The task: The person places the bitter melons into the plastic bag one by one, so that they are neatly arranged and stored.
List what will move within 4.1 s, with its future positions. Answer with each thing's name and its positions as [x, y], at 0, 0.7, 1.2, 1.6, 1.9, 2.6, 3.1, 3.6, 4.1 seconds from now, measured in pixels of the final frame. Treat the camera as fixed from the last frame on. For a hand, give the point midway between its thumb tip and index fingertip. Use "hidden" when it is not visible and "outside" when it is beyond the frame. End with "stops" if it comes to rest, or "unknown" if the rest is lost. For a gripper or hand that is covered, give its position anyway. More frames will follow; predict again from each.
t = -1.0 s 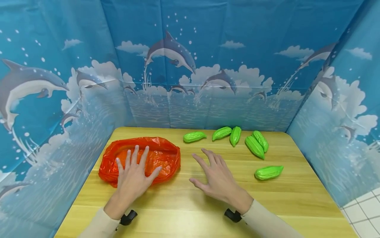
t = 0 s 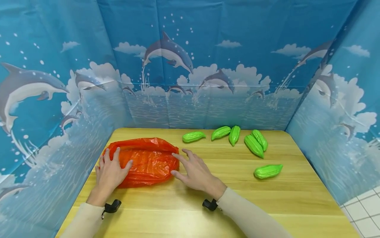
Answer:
red plastic bag: [141, 163] [148, 165] [153, 168] [158, 170] [163, 172] [176, 174] [185, 176] [193, 177] [196, 177]
left hand: [131, 155] [126, 153] [129, 155] [131, 157] [138, 162] [152, 167] [161, 170] [169, 170] [172, 171]
right hand: [178, 163] [183, 163] [189, 165] [195, 166] [200, 167] [213, 165] [220, 166] [229, 169] [245, 165]

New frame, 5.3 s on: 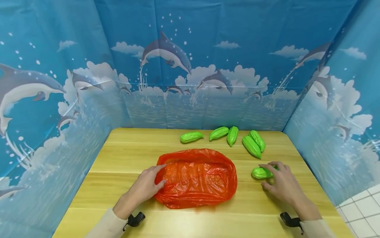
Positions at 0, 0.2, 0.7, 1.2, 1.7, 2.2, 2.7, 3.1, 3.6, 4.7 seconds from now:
green bitter melon: [265, 173] [263, 173] [259, 175] [255, 167] [245, 157] [219, 156] [202, 160] [195, 164] [185, 169] [169, 172]
right hand: [266, 174] [266, 174] [262, 175] [260, 166] [246, 150] [220, 148] [203, 151] [196, 156] [186, 161] [180, 165]

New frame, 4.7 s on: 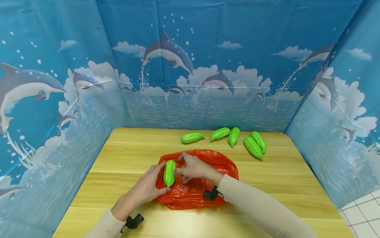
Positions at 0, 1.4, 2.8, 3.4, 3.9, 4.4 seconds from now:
right hand: [181, 166] [192, 139] [194, 135] [196, 138] stops

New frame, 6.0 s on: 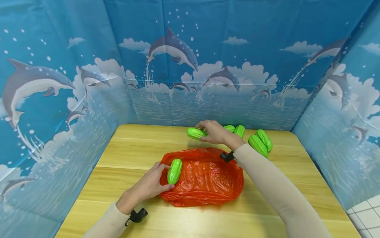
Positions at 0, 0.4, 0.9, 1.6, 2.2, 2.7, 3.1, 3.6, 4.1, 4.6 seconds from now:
green bitter melon: [198, 134] [199, 134] [201, 135] [204, 138] [205, 142] [205, 146] [206, 148] [205, 152] [202, 156] [197, 160]
right hand: [202, 134] [203, 134] [205, 133] [207, 136] [208, 138] [207, 139] [207, 141] [206, 145] [204, 148] [200, 151]

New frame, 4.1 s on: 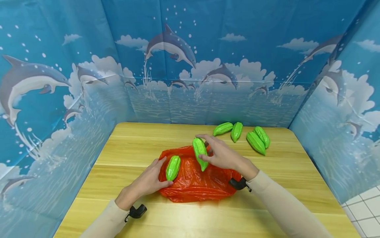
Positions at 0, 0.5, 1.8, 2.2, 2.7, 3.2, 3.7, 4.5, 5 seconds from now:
green bitter melon: [201, 153] [196, 157] [191, 164] [189, 166] [185, 169] stops
right hand: [202, 146] [199, 149] [194, 156] [193, 157] [193, 161] [195, 162] [199, 158] [202, 151] [205, 145]

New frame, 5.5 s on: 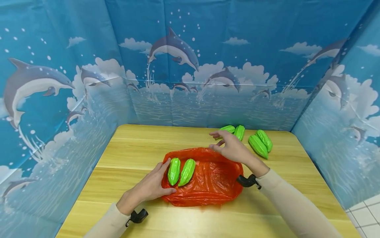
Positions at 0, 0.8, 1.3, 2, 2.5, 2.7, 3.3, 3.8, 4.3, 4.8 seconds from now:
right hand: [215, 140] [225, 132] [228, 130] [227, 132] stops

